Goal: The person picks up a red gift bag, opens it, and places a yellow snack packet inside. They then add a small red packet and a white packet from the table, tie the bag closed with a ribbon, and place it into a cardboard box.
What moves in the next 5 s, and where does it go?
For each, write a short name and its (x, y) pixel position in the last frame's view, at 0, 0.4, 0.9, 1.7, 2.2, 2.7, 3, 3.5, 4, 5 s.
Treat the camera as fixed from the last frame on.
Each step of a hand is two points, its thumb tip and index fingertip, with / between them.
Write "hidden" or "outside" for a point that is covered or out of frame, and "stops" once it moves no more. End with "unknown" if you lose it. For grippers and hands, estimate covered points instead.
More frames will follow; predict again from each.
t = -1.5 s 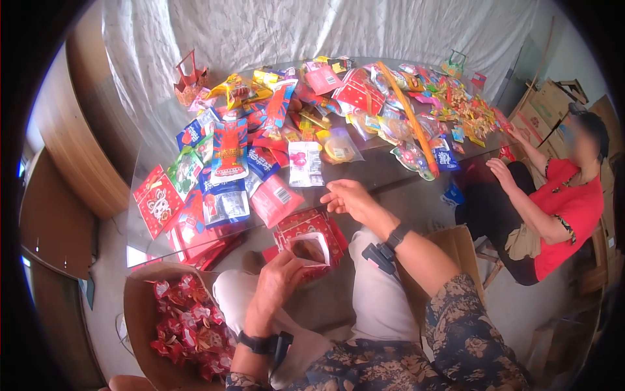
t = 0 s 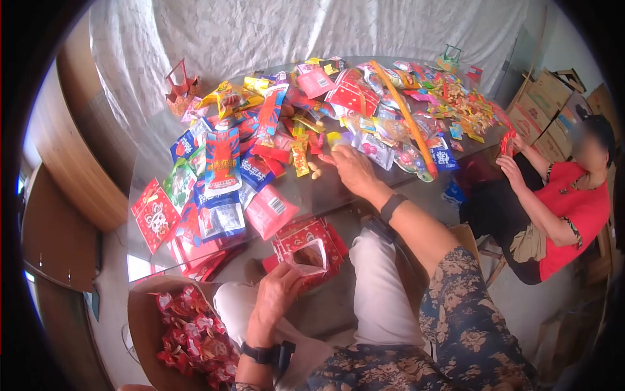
red gift bag: (308, 260) (309, 260) (308, 261) (308, 274) (304, 262) (311, 265) (314, 266) (310, 262) (307, 254) (317, 264)
small yellow candy: (314, 170) (315, 169) (312, 170) (309, 263) hidden hidden hidden hidden hidden hidden
yellow stick packet with red print: (301, 158) (301, 158) (301, 158) (301, 158) (301, 158) (301, 158) (301, 158) (301, 158) (301, 158) (302, 186)
right hand: (339, 163)/(335, 158) (316, 178)/(315, 161) (316, 176)/(313, 165) (317, 263)/(301, 257) (320, 272)/(321, 267) (328, 252)/(328, 247) (333, 207)/(329, 196) (310, 149)/(310, 134) (292, 142)/(296, 129) (325, 184)/(330, 165)

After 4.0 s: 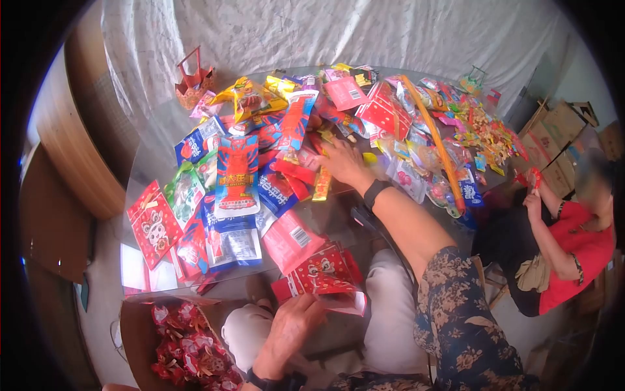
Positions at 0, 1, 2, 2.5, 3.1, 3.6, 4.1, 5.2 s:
red gift bag: (334, 295) (343, 306) (341, 307) (343, 308) (340, 310) stops
small red snack packet: hidden (361, 205) (373, 204) (367, 330) (347, 316) (349, 317) (339, 315) hidden
yellow stick packet with red print: (321, 184) (330, 214) (339, 212) stops
right hand: (318, 159)/(322, 144) (356, 215)/(362, 194) (384, 203)/(373, 202) (367, 306)/(368, 302) (348, 294)/(350, 287) (360, 302)/(361, 298) (345, 305)/(338, 303) (325, 335)/(326, 333)

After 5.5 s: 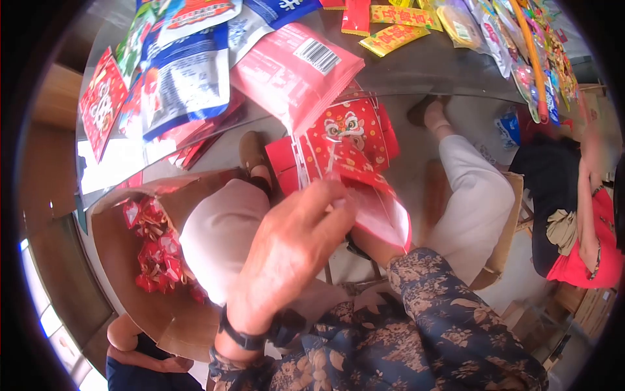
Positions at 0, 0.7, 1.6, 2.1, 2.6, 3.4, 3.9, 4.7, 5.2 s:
red gift bag: (373, 207) (383, 184) (384, 245) (382, 226) (395, 213) (397, 189) (404, 195) (400, 211) (400, 213)
red stick packet: (356, 16) (356, 16) (356, 16) (356, 16) (356, 16) outside (383, 1) stops
left hand: (335, 227)/(346, 215) (353, 219)/(366, 204) (362, 243)/(366, 239) (351, 235)/(356, 231) (365, 229)/(371, 228) (376, 225)/(388, 218) (380, 222)/(389, 218) (352, 246)/(364, 242) (350, 244)/(368, 241)
right hand: (326, 217)/(327, 215) (322, 213)/(322, 212) (409, 256)/(401, 247) (411, 201)/(419, 192) (453, 75)/(453, 67) (403, 28)/(403, 7) (486, 51)/(491, 42) (502, 64)/(504, 56) (503, 65)/(504, 56)

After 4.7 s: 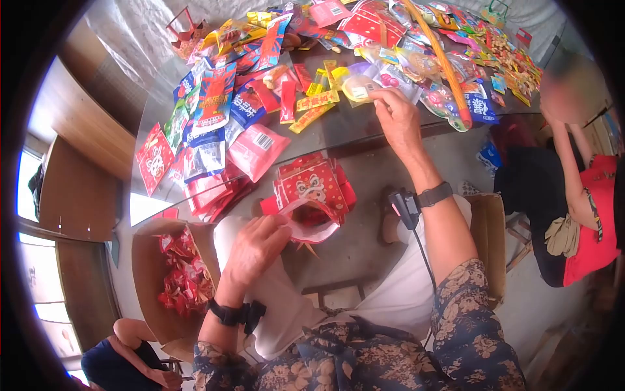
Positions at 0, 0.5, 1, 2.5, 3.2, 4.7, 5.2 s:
red gift bag: (311, 218) (311, 220) (310, 220) (307, 220) (305, 219) (310, 218) (300, 231)
yellow stick packet with red print: (316, 101) (316, 101) (316, 101) (310, 104) (313, 78) (326, 91) (310, 210)
yellow and green snack packet: (317, 83) (317, 83) (317, 83) (317, 83) (314, 89) (327, 108) (335, 216)
left hand: (282, 240)/(285, 234) (282, 240)/(287, 234) (284, 239)/(287, 232) (280, 235)/(281, 228) (272, 237)/(276, 228) (284, 230)/(287, 221) (284, 234)/(286, 227)
right hand: (377, 102)/(375, 96) (374, 103)/(372, 96) (370, 107)/(367, 100) (327, 99)/(322, 89) (326, 86)/(324, 80) (345, 86)/(344, 87) (337, 195)/(340, 193)

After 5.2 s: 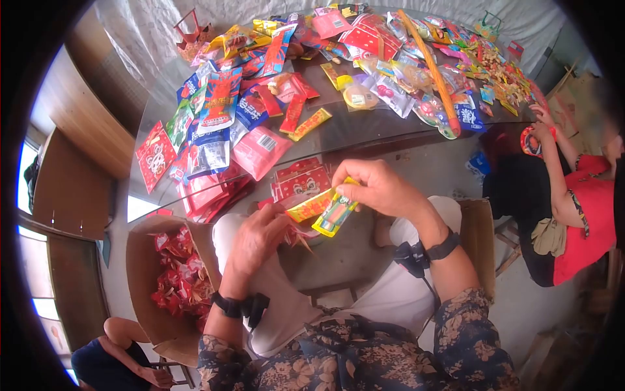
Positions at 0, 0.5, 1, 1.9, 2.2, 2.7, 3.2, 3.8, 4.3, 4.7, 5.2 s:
red gift bag: (301, 226) (305, 221) (295, 224) (297, 200) (298, 213) (284, 202) (295, 190) (291, 189) (293, 189) (299, 188) (302, 188)
yellow stick packet with red print: (311, 205) (291, 208) hidden hidden hidden hidden hidden hidden hidden hidden hidden
yellow and green snack packet: (335, 211) (308, 214) hidden hidden hidden hidden hidden hidden hidden hidden hidden
left hand: (285, 229)/(288, 222) (280, 234)/(279, 232) (275, 233)/(276, 231) (288, 204)/(287, 197) (285, 205)/(283, 199) (279, 213)/(280, 217) (304, 200)/(316, 205) (298, 200)/(309, 202) (290, 201)/(299, 202) (298, 201)/(308, 200) (300, 201)/(314, 202)
right hand: (339, 190)/(341, 189) (307, 195)/(309, 191) (303, 207)/(305, 203) (306, 229)/(304, 221) (315, 219)/(312, 230) (300, 207)/(296, 222) (310, 233)/(306, 241) (323, 219)/(310, 228) (370, 193)/(391, 155) (332, 213)/(319, 220) (310, 228)/(307, 235)

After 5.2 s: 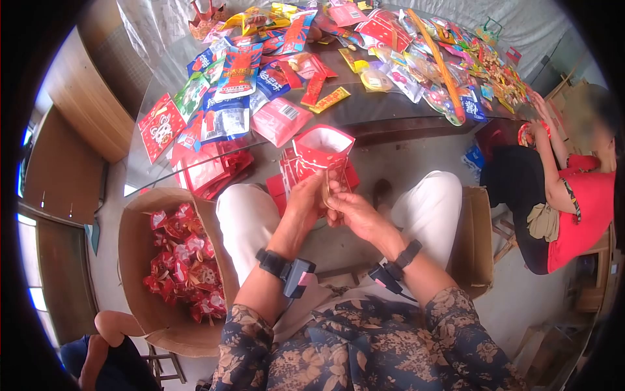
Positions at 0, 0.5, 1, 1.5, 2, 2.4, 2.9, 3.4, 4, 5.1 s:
red gift bag: (322, 158) (320, 169) (323, 167) (317, 166) (324, 170) (320, 172) (313, 170) (312, 168) (315, 186) (325, 178)
left hand: (319, 171)/(331, 174) (323, 172)/(333, 174) (325, 173)/(336, 177) (321, 173)/(332, 175) (327, 178)/(330, 187) (316, 171)/(327, 177) (317, 170)/(330, 175) (318, 170)/(330, 180) (315, 168)/(317, 174) (321, 164)/(320, 165)
right hand: (330, 198)/(325, 205) (333, 232)/(335, 240) (334, 188)/(327, 187) (328, 201)/(326, 211) (336, 156)/(336, 150) (351, 162)/(346, 165) (318, 189)/(310, 190) (323, 196)/(323, 202) (322, 185)/(323, 186) (339, 169)/(335, 167)

